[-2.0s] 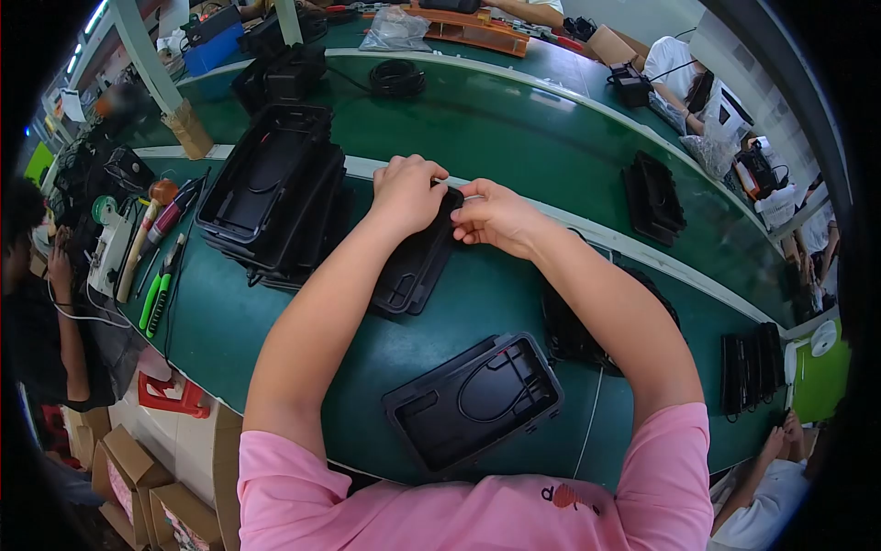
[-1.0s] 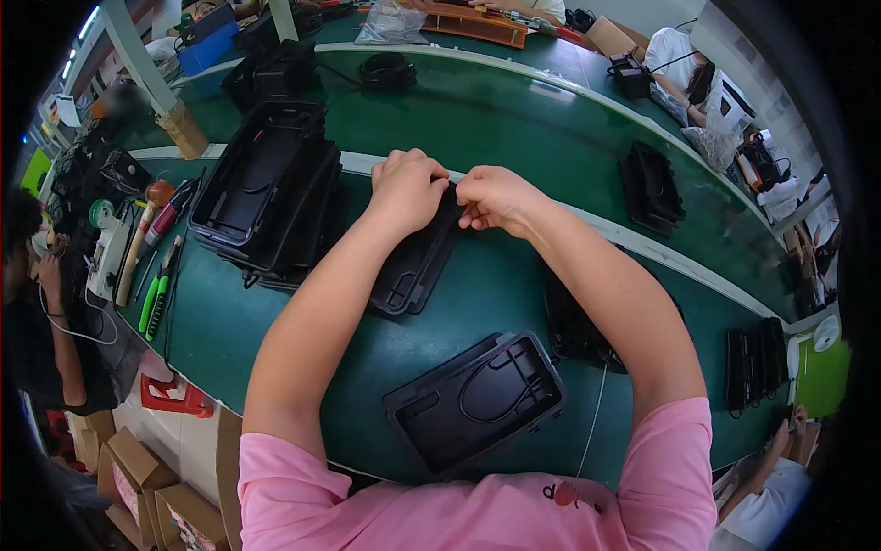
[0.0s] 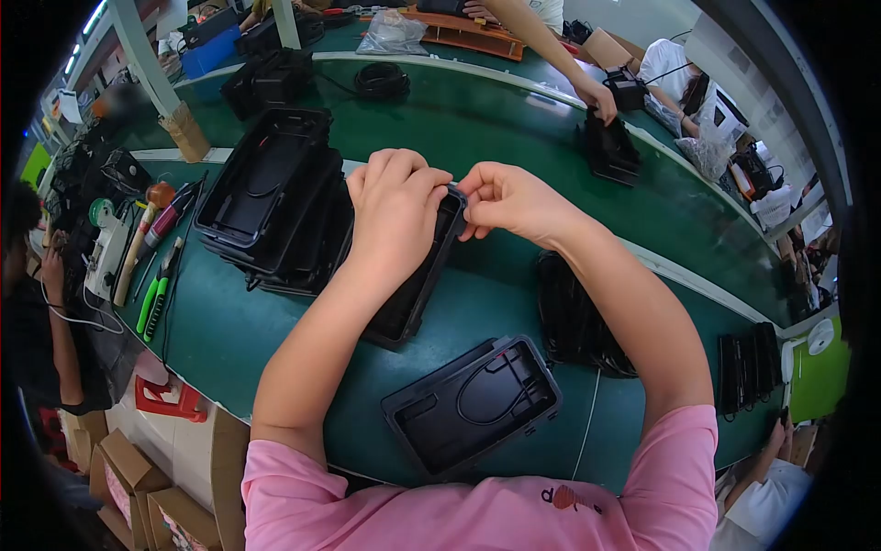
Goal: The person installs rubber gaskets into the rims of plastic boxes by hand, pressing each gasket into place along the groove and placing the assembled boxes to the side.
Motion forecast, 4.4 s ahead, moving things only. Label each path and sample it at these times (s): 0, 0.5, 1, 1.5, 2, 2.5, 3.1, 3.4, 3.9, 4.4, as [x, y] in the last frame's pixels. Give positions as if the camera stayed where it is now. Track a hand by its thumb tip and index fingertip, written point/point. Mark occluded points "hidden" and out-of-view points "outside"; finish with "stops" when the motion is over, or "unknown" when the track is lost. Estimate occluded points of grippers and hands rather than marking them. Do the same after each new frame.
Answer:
black plastic box shell with gasket: [410, 271] [417, 278] [420, 280] [429, 284] [436, 301] [435, 315] [427, 310] [418, 296] [676, 291] [650, 439]
black plastic box shell: [471, 405] [471, 405] [471, 405] [471, 405] [471, 405] [471, 405] [471, 405] [471, 405] [466, 405] [458, 330]
right hand: [465, 213]/[457, 202] [466, 204]/[467, 205] [465, 197]/[466, 208] [478, 248]/[470, 213] [488, 266]/[473, 234] [481, 273]/[477, 244] [480, 246]/[474, 231] [441, 256]/[448, 205] [771, 280]/[772, 224] [696, 416]/[701, 377]

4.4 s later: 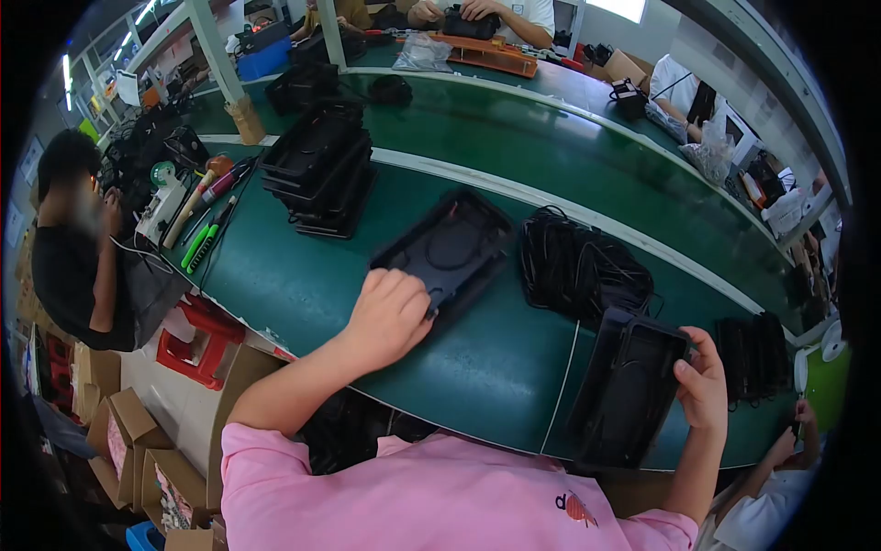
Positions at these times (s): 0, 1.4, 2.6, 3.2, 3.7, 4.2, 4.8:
black plastic box shell with gasket: [630, 390] [543, 409] [546, 408] [543, 411] [548, 412] [549, 414] [546, 421]
black plastic box shell: [445, 259] [428, 200] stops
left hand: [427, 317]/[422, 305] [517, 377]/[525, 357] [522, 370]/[531, 356] [513, 367]/[523, 357] [515, 377]/[522, 355] [522, 360]/[517, 366] [510, 398]/[514, 386]
right hand: [676, 363]/[681, 328] [544, 374]/[547, 363] [542, 374]/[549, 362] [536, 374]/[545, 368] [539, 373]/[547, 360] [538, 360]/[545, 360] [535, 381]/[542, 379]

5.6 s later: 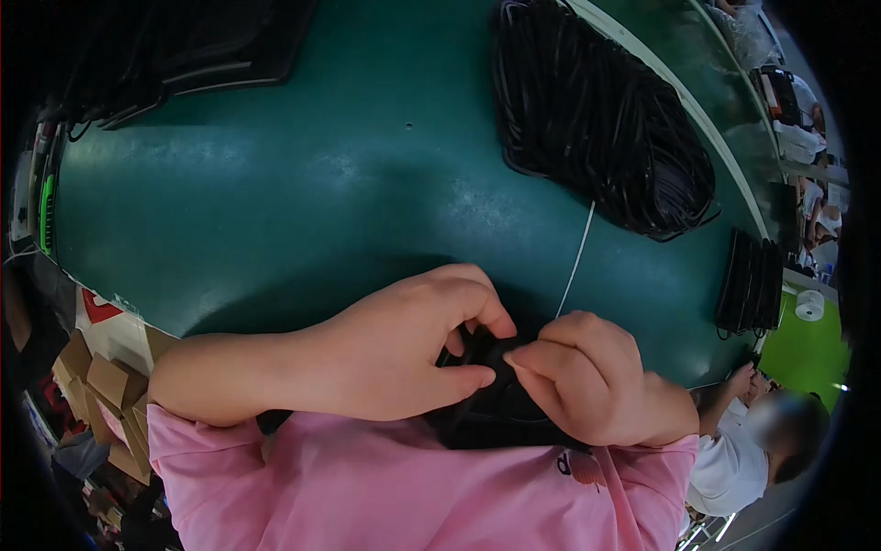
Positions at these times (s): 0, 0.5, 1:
right hand: [531, 371]/[529, 349] [519, 357]/[518, 341] [529, 367]/[528, 344]

